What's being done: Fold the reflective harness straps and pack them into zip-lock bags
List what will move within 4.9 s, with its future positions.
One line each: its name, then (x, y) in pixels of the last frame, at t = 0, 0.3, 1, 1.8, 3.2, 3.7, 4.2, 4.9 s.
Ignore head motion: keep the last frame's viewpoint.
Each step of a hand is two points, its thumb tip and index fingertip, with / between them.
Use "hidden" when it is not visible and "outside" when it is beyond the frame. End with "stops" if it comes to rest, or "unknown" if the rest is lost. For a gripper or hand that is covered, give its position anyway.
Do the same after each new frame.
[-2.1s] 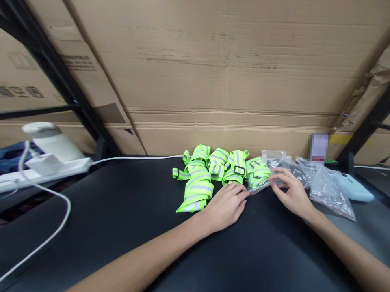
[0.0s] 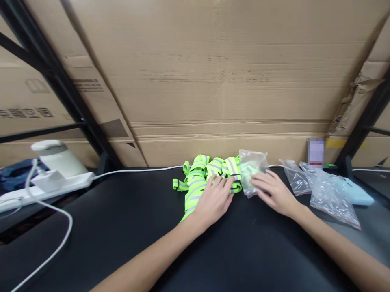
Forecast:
empty clear zip-lock bag: (253, 170) (255, 169) (266, 165) (267, 166) (234, 172) (248, 163) (232, 164) (226, 170)
neon green reflective harness: (232, 174) (232, 176) (239, 185) (252, 203) (240, 185) (244, 188) (240, 188) (241, 192)
left hand: (233, 191)/(235, 181) (235, 193)/(238, 177) (239, 207)/(249, 199) (250, 230)/(261, 213) (252, 203)/(245, 193) (225, 180)/(225, 186) (222, 177)/(225, 180) (227, 185)/(231, 186)
right hand: (258, 189)/(249, 182) (255, 195)/(247, 182) (259, 187)/(256, 173) (266, 182)/(259, 173) (255, 209)/(243, 192) (253, 198)/(246, 181) (247, 205)/(240, 186) (242, 211)/(238, 190)

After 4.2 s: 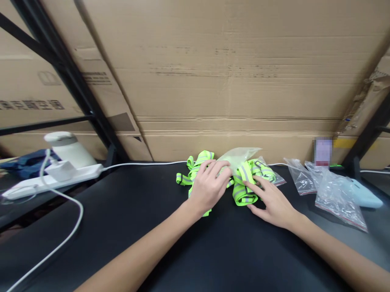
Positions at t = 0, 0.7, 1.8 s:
empty clear zip-lock bag: (238, 160) (231, 166) (232, 166)
neon green reflective harness: (246, 184) (247, 189) (250, 193)
left hand: (226, 173)/(230, 176) (231, 181)/(235, 183) (233, 183)/(241, 183)
right hand: (251, 202)/(244, 183) (246, 207)/(242, 187) (243, 213)/(246, 199)

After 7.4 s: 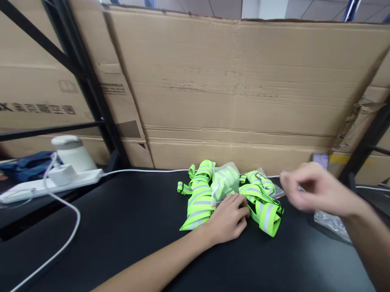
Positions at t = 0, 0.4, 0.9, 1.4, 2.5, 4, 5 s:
neon green reflective harness: (262, 208) (259, 208) (248, 202) (255, 206) (260, 203) (233, 206) (236, 206)
left hand: (244, 216)/(246, 219) (248, 214)/(252, 196) (255, 216)/(245, 195) (256, 213)/(255, 206) (237, 190)/(248, 195) (221, 164)/(210, 184) (220, 169)/(211, 153)
right hand: (273, 190)/(284, 196) (267, 207)/(268, 208) (260, 212)/(258, 193) (261, 203)/(254, 203) (284, 183)/(271, 191) (260, 236)/(247, 209) (258, 262)/(246, 221)

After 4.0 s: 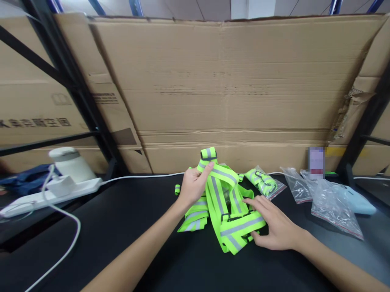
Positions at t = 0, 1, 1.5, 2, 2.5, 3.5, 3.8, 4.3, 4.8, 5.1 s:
neon green reflective harness: (227, 204) (231, 205) (236, 205) (234, 201) (236, 197) (248, 199) (249, 199) (252, 208) stops
left hand: (213, 164)/(203, 184) (214, 169)/(205, 154) (220, 180)/(209, 155) (213, 173)/(203, 159) (245, 200)/(233, 201) (250, 263)/(269, 237) (243, 248)/(250, 252) outside (272, 288)/(270, 262) (261, 254)/(275, 242)
right hand: (256, 232)/(243, 207) (255, 257)/(242, 218) (257, 247)/(253, 221) (260, 248)/(256, 218) (258, 228)/(267, 211) (289, 170)/(283, 178) (293, 168)/(292, 176) (284, 173)/(294, 184) (281, 177)/(282, 177) (282, 175)/(284, 174)

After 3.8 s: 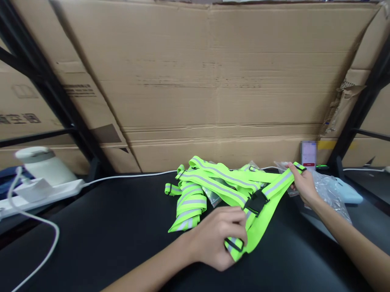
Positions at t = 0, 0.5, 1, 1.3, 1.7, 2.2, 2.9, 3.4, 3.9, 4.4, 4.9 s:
neon green reflective harness: (243, 195) (245, 204) (245, 203) (246, 202) (248, 201) (251, 205) (245, 200) (242, 201) stops
left hand: (237, 245)/(244, 248) outside (265, 283)/(264, 257) (254, 250)/(269, 238) (264, 263)/(274, 260) (269, 288)/(294, 288) (250, 228)/(257, 219) (254, 219)/(255, 224) (255, 228)/(260, 228) (254, 221)/(253, 227) (264, 264)/(256, 238)
right hand: (287, 163)/(285, 171) (278, 168)/(288, 179) (275, 172)/(276, 172) (276, 169)/(278, 169) (282, 166)/(284, 166) (282, 167)/(281, 165) (275, 172)/(272, 167) (267, 181)/(266, 178) (264, 211)/(265, 208) (258, 242)/(256, 232) (254, 211)/(255, 215)

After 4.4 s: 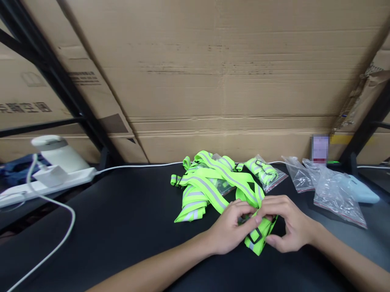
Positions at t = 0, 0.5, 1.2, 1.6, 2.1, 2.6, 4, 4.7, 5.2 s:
neon green reflective harness: (245, 195) (246, 196) (246, 198) (244, 193) (246, 201) (248, 203) (245, 202) (249, 213) (249, 219)
left hand: (261, 217)/(260, 222) (271, 261)/(263, 234) (263, 255)/(255, 239) (244, 208)/(242, 209) (250, 219)/(238, 225) (245, 213)/(234, 223) (245, 211)/(240, 222) (246, 213)/(236, 221) (241, 220)/(237, 226)
right hand: (265, 238)/(263, 228) (261, 206)/(262, 210) (258, 211)/(257, 208) (262, 219)/(254, 193) (263, 221)/(257, 203) (259, 211)/(257, 195) (260, 217)/(262, 211) (260, 231)/(266, 222) (253, 223)/(252, 209)

